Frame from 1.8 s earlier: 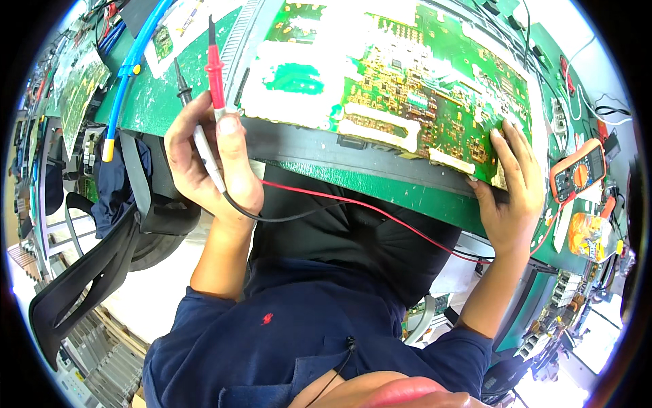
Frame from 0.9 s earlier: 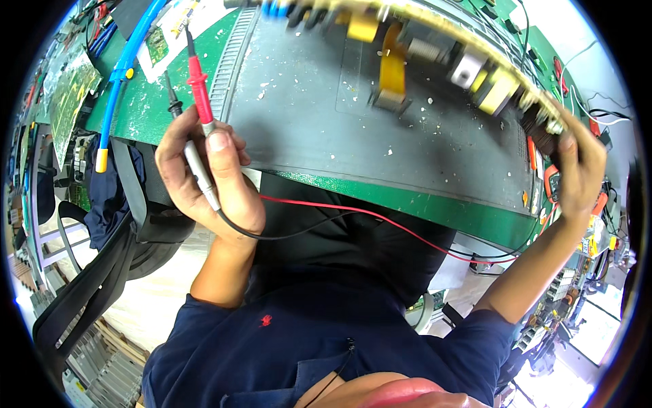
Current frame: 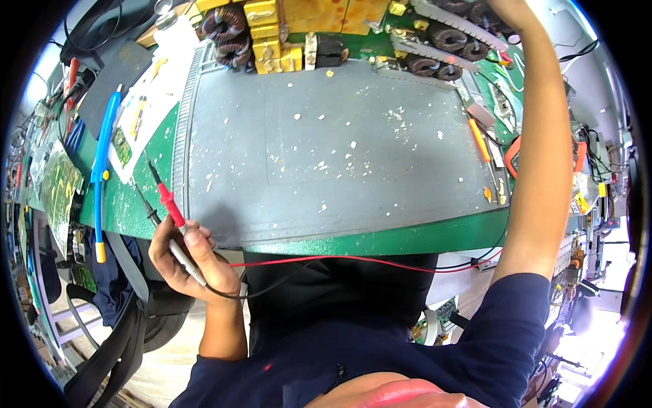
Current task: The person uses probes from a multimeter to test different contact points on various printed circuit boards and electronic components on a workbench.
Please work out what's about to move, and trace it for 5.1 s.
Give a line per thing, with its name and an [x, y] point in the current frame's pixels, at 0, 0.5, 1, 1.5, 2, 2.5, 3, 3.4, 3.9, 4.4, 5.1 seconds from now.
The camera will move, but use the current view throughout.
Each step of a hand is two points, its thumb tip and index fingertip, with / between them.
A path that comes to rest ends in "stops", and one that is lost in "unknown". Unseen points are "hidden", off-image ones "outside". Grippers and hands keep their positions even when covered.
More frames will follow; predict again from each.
large green circuit board: [346, 20] [361, 14] [365, 9] [344, 10] [344, 11] [343, 12] [351, 26] [343, 60] [354, 111] [349, 129] [361, 130]
red and black multimeter probes: [168, 219] [172, 213] [179, 211] [169, 215] [166, 214] [169, 210] [166, 205] [155, 214] [147, 222] [144, 221] [168, 221]
left hand: [188, 231]/[166, 215] [195, 228]/[171, 213] [199, 228]/[173, 212] [189, 230]/[167, 211] [186, 229]/[164, 210] [188, 226]/[167, 209] [186, 220]/[166, 203] [173, 228]/[155, 208] [164, 233]/[145, 214] [159, 237]/[144, 216] [186, 239]/[166, 220]
right hand: outside outside outside outside outside outside/[499, 18] [514, 35]/[515, 51] [520, 90]/[521, 90] [481, 160]/[503, 145] [451, 186]/[477, 162] [475, 165]/[488, 149]

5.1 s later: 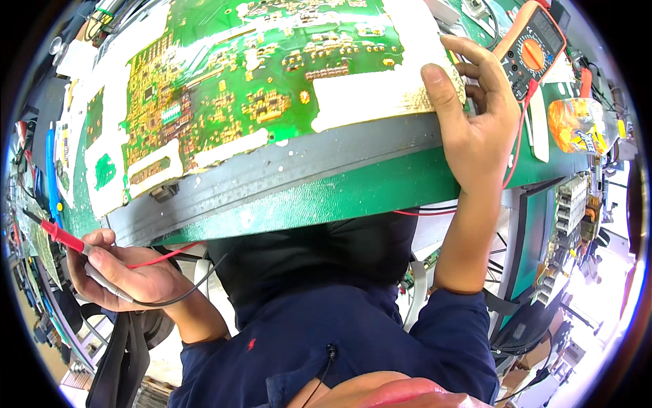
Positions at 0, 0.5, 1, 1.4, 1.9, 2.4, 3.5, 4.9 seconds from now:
large green circuit board: [250, 66] [266, 60] stops
red and black multimeter probes: [73, 248] [75, 228] [78, 221] [84, 198] [93, 183] [96, 181] [98, 188] [80, 204]
thin metal tweezers: [530, 129] [530, 129] [530, 129] [530, 129] [530, 129] [524, 125] [507, 39] [473, 36]
left hand: [90, 258]/[74, 246] [94, 241]/[74, 230] [96, 231]/[79, 223] [104, 208]/[83, 199] [112, 194]/[89, 184] [119, 191]/[94, 177] [118, 198]/[92, 187] [107, 216]/[89, 200]
right hand: [424, 70]/[447, 47] [438, 88]/[449, 57] [492, 77]/[473, 59] [556, 104]/[555, 84] [458, 130]/[465, 119] [526, 128]/[529, 118] [523, 61]/[515, 43] [455, 23]/[449, 1]

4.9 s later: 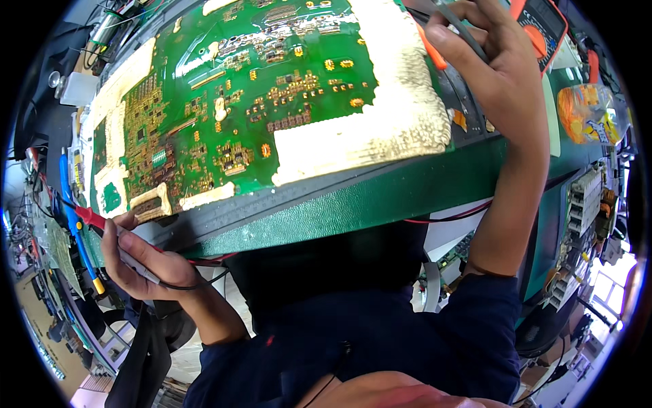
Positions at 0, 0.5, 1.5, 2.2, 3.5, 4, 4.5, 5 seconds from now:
large green circuit board: [250, 87] [250, 87] outside outside [270, 60] [263, 69] stops
red and black multimeter probes: [98, 226] [253, 126] hidden hidden [289, 92] [218, 108] [223, 115] [223, 116]
thin metal tweezers: [461, 31] [468, 43] [494, 30] [489, 18] [460, 29] [442, 49] [482, 57] [476, 61]
left hand: [124, 235]/[105, 223] [293, 178]/[294, 127] unknown
right hand: [437, 19]/outside [427, 22]/[428, 11] [461, 8]/outside [464, 5]/outside [467, 3]/[457, 4] [454, 48]/[451, 51] [485, 57]/[480, 52] [449, 65]/[457, 58]

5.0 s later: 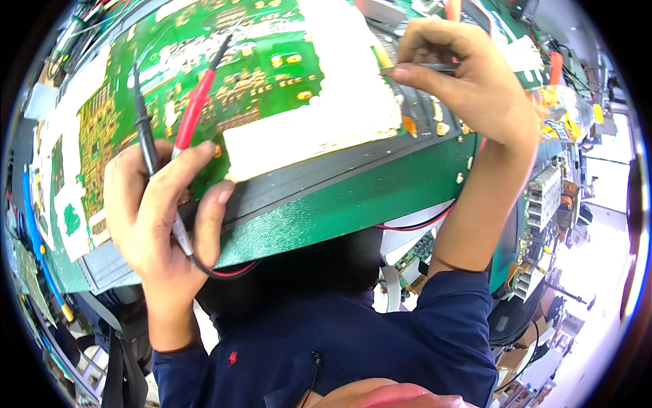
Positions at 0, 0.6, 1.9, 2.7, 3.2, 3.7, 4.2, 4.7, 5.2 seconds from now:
red and black multimeter probes: [166, 138] [171, 125] outside outside outside [77, 297] [74, 226] stops
orange digital multimeter: [469, 15] [472, 40] [510, 19] [533, 37] [494, 22] [506, 48] [496, 46] [482, 46] [479, 40]
thin metal tweezers: [428, 67] [502, 32] hidden hidden [507, 25] hidden hidden hidden hidden
left hand: [222, 182]/[203, 145] [222, 175]/[206, 143] [505, 28]/outside unknown
right hand: [399, 73]/[408, 65] [473, 17]/[497, 36] [545, 25]/outside [540, 18]/outside [479, 8]/[521, 15] [490, 15]/[521, 21] [478, 28]/[532, 46] [472, 27]/[487, 24] [532, 5]/[540, 9]

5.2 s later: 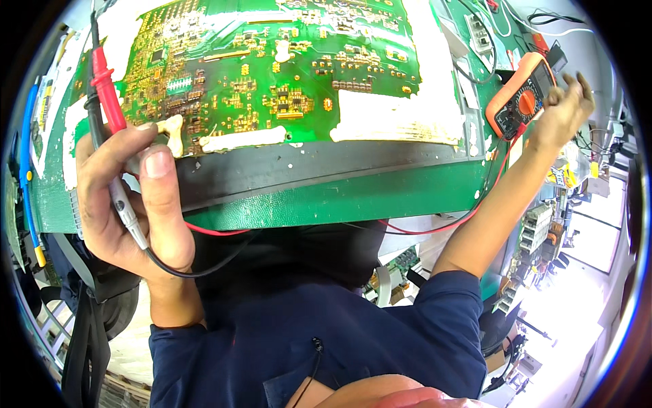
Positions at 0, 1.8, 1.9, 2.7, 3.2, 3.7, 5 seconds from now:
large green circuit board: [280, 49] [280, 49] [280, 49] [266, 59] [264, 60] [272, 57] [267, 70]
red and black multimeter probes: [107, 122] [149, 89] [183, 74] [145, 108] [151, 116] [163, 117] [169, 101]
thin metal tweezers: hidden hidden hidden [484, 99] [482, 96] [478, 90] [486, 84]
left hand: [158, 145]/[142, 121] [209, 123]/[201, 97] [215, 120]/[215, 95] [212, 155]/[172, 121] [206, 154]/[197, 135] [214, 151]/[206, 132] [210, 134]/[205, 116]
right hand: [565, 75]/[569, 77] [501, 56]/[494, 49] [496, 63]/[489, 55] [467, 98]/[466, 87] [464, 96]/[464, 86] [461, 95]/[462, 84] [461, 83]/[465, 80]

